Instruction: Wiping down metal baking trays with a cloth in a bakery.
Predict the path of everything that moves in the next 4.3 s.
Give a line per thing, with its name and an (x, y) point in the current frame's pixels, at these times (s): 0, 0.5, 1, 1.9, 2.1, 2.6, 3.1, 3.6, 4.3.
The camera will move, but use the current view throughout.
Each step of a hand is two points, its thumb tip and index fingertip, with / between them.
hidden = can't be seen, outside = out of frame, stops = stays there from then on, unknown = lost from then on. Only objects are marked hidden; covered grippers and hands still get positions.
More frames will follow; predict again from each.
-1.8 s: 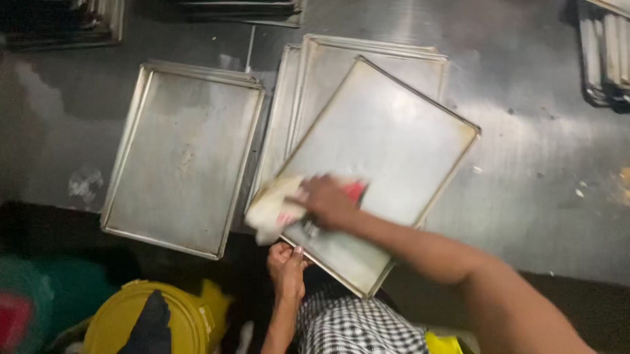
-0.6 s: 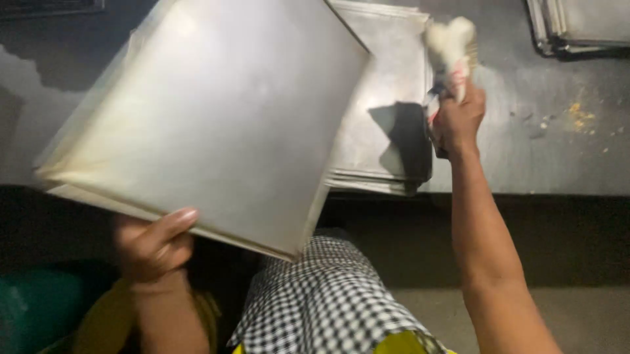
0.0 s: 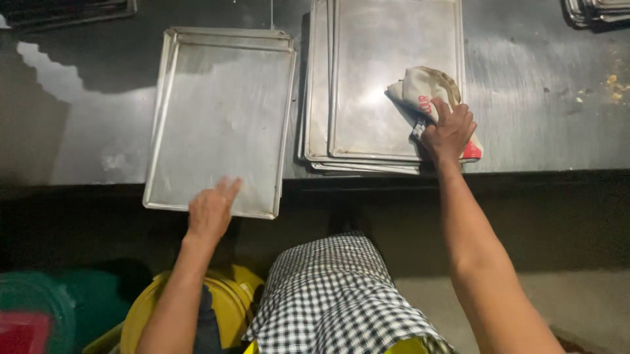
cream cloth with red print: (431, 103) (390, 133) outside (342, 66) outside (322, 107) (307, 91) (497, 120) (398, 61)
metal baking tray: (222, 130) (192, 115) stops
metal baking tray: (396, 74) (375, 95) (383, 95) (368, 78) (360, 78) (366, 70) (362, 81) (350, 71) (359, 81)
left hand: (222, 200)/(238, 180) (306, 162)/(308, 165) (313, 150)/(316, 152) (300, 139)/(301, 145) (301, 139)/(302, 145) (298, 137)/(299, 144) (300, 149)/(300, 152) (274, 114)/(271, 116) (320, 155)/(322, 161)
right hand: (436, 126)/(436, 101) (394, 162)/(390, 131) outside (363, 77)/(352, 50) outside (337, 112)/(325, 93) (313, 115)/(313, 86) (478, 147)/(498, 128) (401, 94)/(412, 84)

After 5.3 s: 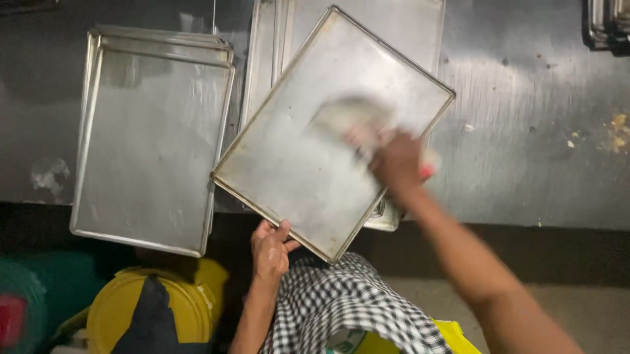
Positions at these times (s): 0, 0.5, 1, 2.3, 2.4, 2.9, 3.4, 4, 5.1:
cream cloth with red print: (366, 133) (486, 140) (433, 160) (309, 198) (305, 193) outside (357, 92) (389, 111) (492, 213)
metal baking tray: (333, 136) (235, 187) (170, 199) (176, 137) stops
metal baking tray: (399, 29) (399, 29) (399, 29) (385, 125) (385, 128) (387, 131) (376, 118) (373, 117) (356, 109)
left hand: (286, 223)/(286, 217) (183, 274)/(183, 253) (154, 284)/(179, 263) (298, 225)/(299, 217) (300, 219)/(294, 205) (298, 218)/(294, 222) (290, 211)/(291, 212) (288, 211)/(288, 211) (275, 201)/(274, 201)
right hand: (372, 154)/(377, 139) (465, 173)/(497, 164) (425, 189)/(438, 169) (324, 223)/(311, 198) (319, 220)/(307, 192) (335, 24)/outside (369, 114)/(365, 82) (397, 137)/(400, 101) (471, 229)/(496, 215)

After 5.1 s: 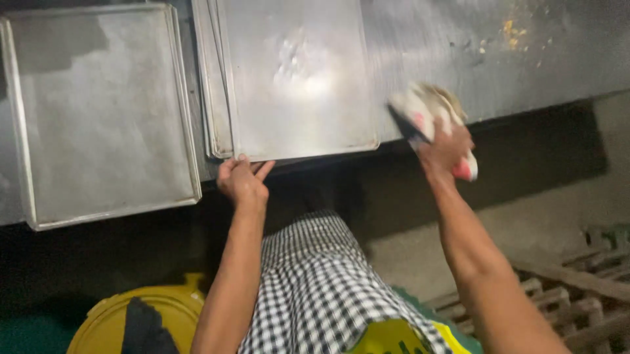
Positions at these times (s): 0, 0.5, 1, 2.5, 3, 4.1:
cream cloth with red print: (435, 120) (476, 188) (272, 169) (370, 57) (358, 73) (292, 131)
metal baking tray: (297, 64) (317, 95) (321, 106) (63, 138) (127, 152) (129, 121)
metal baking tray: hidden (252, 15) (252, 15) (252, 15) (252, 15) (340, 85)
left hand: (244, 157)/(243, 157) (331, 215)/(331, 210) (286, 189)/(288, 183) (80, 301)/(81, 276) (135, 242)/(155, 200) (271, 174)/(271, 176)
right hand: (424, 142)/(438, 120) (465, 193)/(478, 184) (292, 181)/(272, 153) (391, 78)/(385, 44) (364, 100)/(361, 71) (311, 150)/(301, 134)

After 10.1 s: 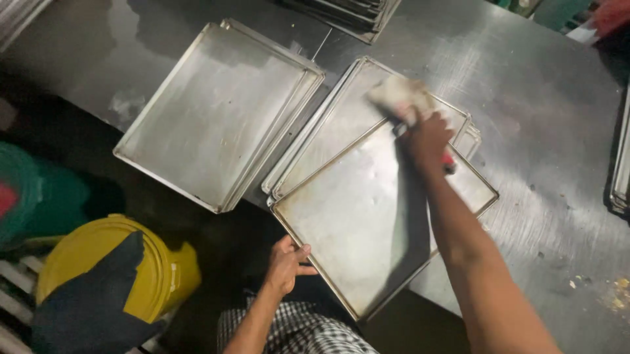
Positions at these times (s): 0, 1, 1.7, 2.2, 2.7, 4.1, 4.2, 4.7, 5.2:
cream cloth with red print: (408, 108) (423, 206) (395, 217) (391, 233) (325, 140) (471, 101) (482, 101) (314, 191) outside
metal baking tray: (379, 218) (224, 133) (239, 122) (234, 105) stops
metal baking tray: (340, 123) (340, 123) (340, 123) (380, 177) (388, 172) (380, 165) (383, 164) (379, 174) (360, 144)
left hand: (311, 245)/(312, 238) (196, 202)/(221, 181) (194, 175)/(176, 190) (286, 221)/(273, 227) (285, 217)/(278, 218) (285, 209)/(282, 211) (287, 211)/(284, 212) (285, 211)/(284, 210) (273, 144)/(269, 149)
right hand: (398, 133)/(407, 114) (413, 231)/(428, 211) (389, 239)/(400, 215) (382, 257)/(394, 231) (334, 161)/(340, 146) (453, 127)/(471, 115) (463, 116)/(480, 109) (309, 212)/(328, 190) outside

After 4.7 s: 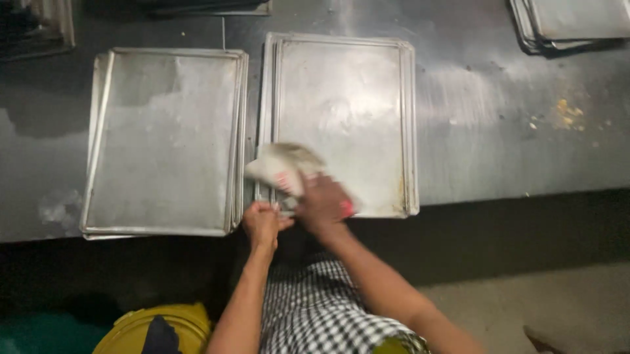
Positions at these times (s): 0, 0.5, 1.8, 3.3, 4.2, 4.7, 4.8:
cream cloth with red print: (293, 175) (521, 296) (414, 38) (426, 125) (385, 150) (288, 107) (296, 37)
metal baking tray: (340, 128) (316, 104) (322, 160) (144, 138) (183, 157) stops
metal baking tray: hidden (391, 150) (391, 150) (391, 150) (346, 128) (353, 117) (359, 120)
left hand: (276, 207)/(275, 207) (235, 154)/(233, 160) (304, 219)/(300, 214) (163, 248)/(164, 241) (281, 217)/(272, 214) (294, 196)/(289, 197) (294, 193)/(288, 195)
right hand: (300, 195)/(305, 168) (514, 293)/(522, 289) (389, 74)/(394, 47) (430, 151)/(435, 132) (385, 171)/(390, 155) (294, 131)/(294, 100) (296, 72)/(304, 43)

